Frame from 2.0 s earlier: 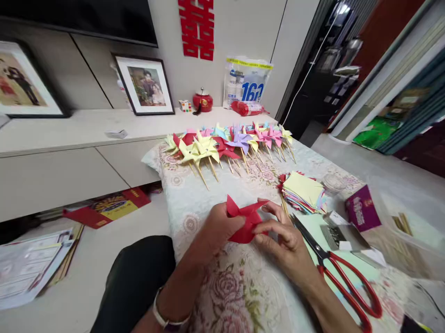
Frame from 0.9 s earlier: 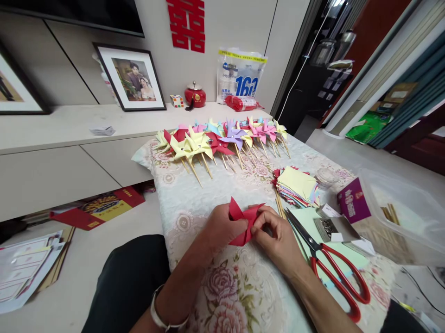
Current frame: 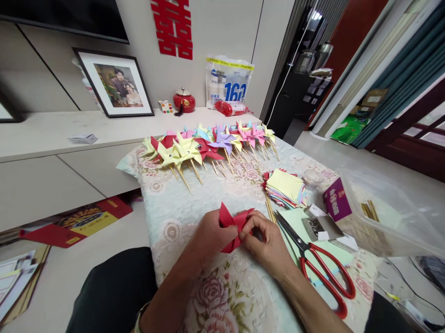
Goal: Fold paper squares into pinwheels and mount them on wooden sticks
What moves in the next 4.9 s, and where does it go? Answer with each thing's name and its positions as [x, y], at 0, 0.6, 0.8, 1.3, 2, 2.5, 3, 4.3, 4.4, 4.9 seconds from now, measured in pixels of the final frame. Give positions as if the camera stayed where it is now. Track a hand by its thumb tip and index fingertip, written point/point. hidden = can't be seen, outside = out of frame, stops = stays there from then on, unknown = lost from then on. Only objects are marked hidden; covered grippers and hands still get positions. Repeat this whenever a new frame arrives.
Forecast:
red paper pinwheel: [234, 226] [231, 214] [229, 212] [241, 194] [250, 197] [252, 199] [253, 200] [251, 197] stops
left hand: [236, 230]/[233, 231] [234, 214]/[230, 215] [232, 213]/[229, 212] [245, 192]/[241, 195] [254, 195]/[253, 195] [256, 198]/[254, 197] [258, 199]/[255, 201] [256, 197]/[253, 198] [254, 196]/[251, 197] [251, 195]/[247, 197]
right hand: [244, 235]/[245, 240] [273, 220]/[268, 217] [315, 221]/[310, 226] [325, 225]/[314, 230] [322, 229]/[310, 230] [320, 227]/[312, 232] [317, 226]/[310, 231] [318, 223]/[318, 231] [306, 230]/[304, 236] [265, 242]/[263, 244]

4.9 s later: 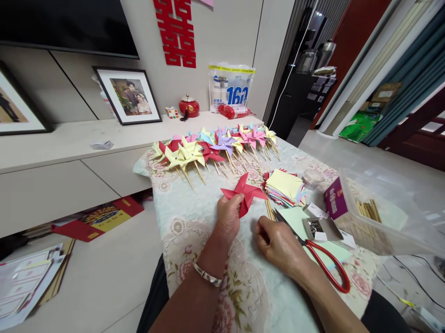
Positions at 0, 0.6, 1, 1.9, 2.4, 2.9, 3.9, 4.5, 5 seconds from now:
red paper pinwheel: [244, 194] [243, 193] [246, 195] [253, 198] [256, 200] [256, 199] [256, 201] [257, 202] [261, 203]
left hand: [247, 194]/[244, 195] [245, 194]/[244, 194] [249, 194]/[247, 195] [255, 199]/[253, 199] [260, 204]/[258, 206] [259, 204]/[256, 204] [260, 205]/[257, 207] [260, 206]/[257, 208] [265, 205]/[265, 201]
right hand: [261, 237]/[259, 239] [259, 243]/[254, 249] [259, 243]/[253, 247] [263, 199]/[263, 206] [263, 202]/[262, 208] [264, 202]/[263, 208] [263, 204]/[264, 211] [265, 204]/[264, 209] [265, 204]/[275, 181]

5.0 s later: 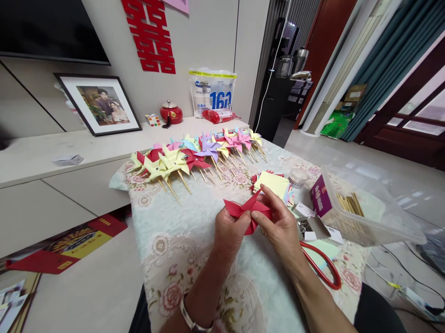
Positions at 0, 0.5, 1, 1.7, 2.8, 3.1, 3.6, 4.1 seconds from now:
left hand: [253, 212]/[253, 207] [251, 213]/[252, 210] [252, 214]/[253, 212] [249, 214]/[248, 213] [248, 215]/[245, 218] stops
right hand: [252, 211]/[261, 185] [253, 210]/[255, 209] [256, 210]/[259, 212] [257, 211]/[257, 220] [254, 211]/[254, 220] [254, 211]/[253, 219] [254, 212]/[254, 217] [253, 212]/[253, 213]

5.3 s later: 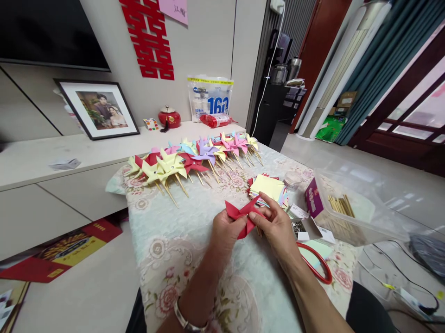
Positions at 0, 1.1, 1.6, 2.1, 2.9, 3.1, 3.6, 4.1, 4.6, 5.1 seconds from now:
red paper pinwheel: [245, 216] [233, 210] [231, 210] [229, 211] [234, 243] [229, 256] [211, 243] [227, 242] [209, 319] outside
small metal thumbtack: hidden [233, 209] [231, 209] [230, 210] [235, 241] hidden hidden hidden hidden hidden
wooden stick: hidden hidden hidden hidden [242, 248] [232, 247] [202, 242] [200, 249] [197, 257] [206, 275]
left hand: [250, 216]/[248, 209] [237, 210]/[234, 205] [235, 210]/[233, 208] [233, 209]/[231, 207] [239, 246]/[236, 238] [234, 258]/[231, 246] [219, 245]/[214, 238] [209, 246]/[212, 243] [178, 272]/[203, 273] [178, 257]/[183, 248]
right hand: [250, 211]/[258, 192] [311, 200]/[317, 201] [307, 200]/[313, 203] [314, 178]/[315, 185] [246, 215]/[248, 218] [227, 219]/[229, 222] [218, 248]/[220, 242] [230, 242]/[229, 237] [216, 326]/[215, 317] outside/[229, 324]

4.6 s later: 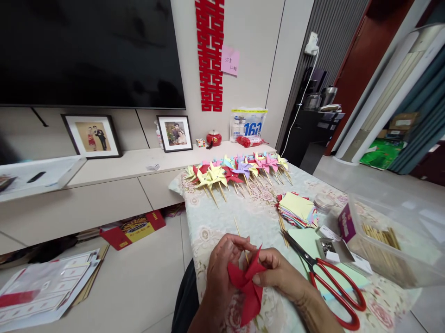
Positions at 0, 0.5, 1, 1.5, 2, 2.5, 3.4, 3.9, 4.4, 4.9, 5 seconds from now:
red paper pinwheel: [248, 281] [256, 294] [255, 300] [267, 285] [269, 287] [267, 270] [276, 276] stops
wooden stick: [241, 239] [246, 252] [232, 259] [240, 257] [242, 250] [255, 257] [263, 262] stops
left hand: [232, 240]/[247, 246] [232, 231]/[232, 229] [238, 233]/[237, 233] [247, 241]/[243, 246] [251, 245]/[246, 246] [262, 257]/[259, 257] [268, 262]/[264, 263] [265, 262]/[262, 263] [264, 260]/[262, 263] [260, 263]/[265, 268] [260, 262]/[265, 267]
right hand: [254, 285]/[252, 283] [262, 297]/[262, 290] [262, 302]/[256, 292] [274, 284]/[272, 276] [274, 285]/[271, 278] [270, 275]/[270, 271] [272, 264]/[268, 268] [270, 262]/[269, 267] [270, 264]/[268, 268] [273, 265]/[267, 272] [273, 265]/[268, 272]

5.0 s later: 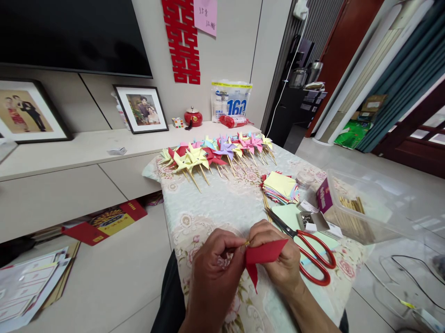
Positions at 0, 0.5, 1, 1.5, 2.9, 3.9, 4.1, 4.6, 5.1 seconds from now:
red paper pinwheel: [260, 254] [260, 254] [261, 252] [265, 252] [238, 242] [241, 229] [236, 221] [253, 225] [236, 217]
small metal thumbtack: hidden hidden hidden hidden hidden [243, 228] [242, 226] [240, 221] [238, 216]
left hand: [242, 245]/[248, 249] [240, 246]/[247, 252] [242, 248]/[248, 251] [245, 252]/[251, 253] [245, 242]/[243, 240] [248, 227]/[248, 230] [240, 224]/[236, 229] [241, 230]/[245, 237] [242, 218]/[241, 225]
right hand: [256, 246]/[251, 254] [255, 246]/[251, 254] [256, 247]/[253, 252] [259, 246]/[255, 248] [245, 238]/[244, 239] [255, 228]/[246, 223] [257, 230]/[254, 215] [254, 226]/[254, 232] [268, 225]/[263, 225]

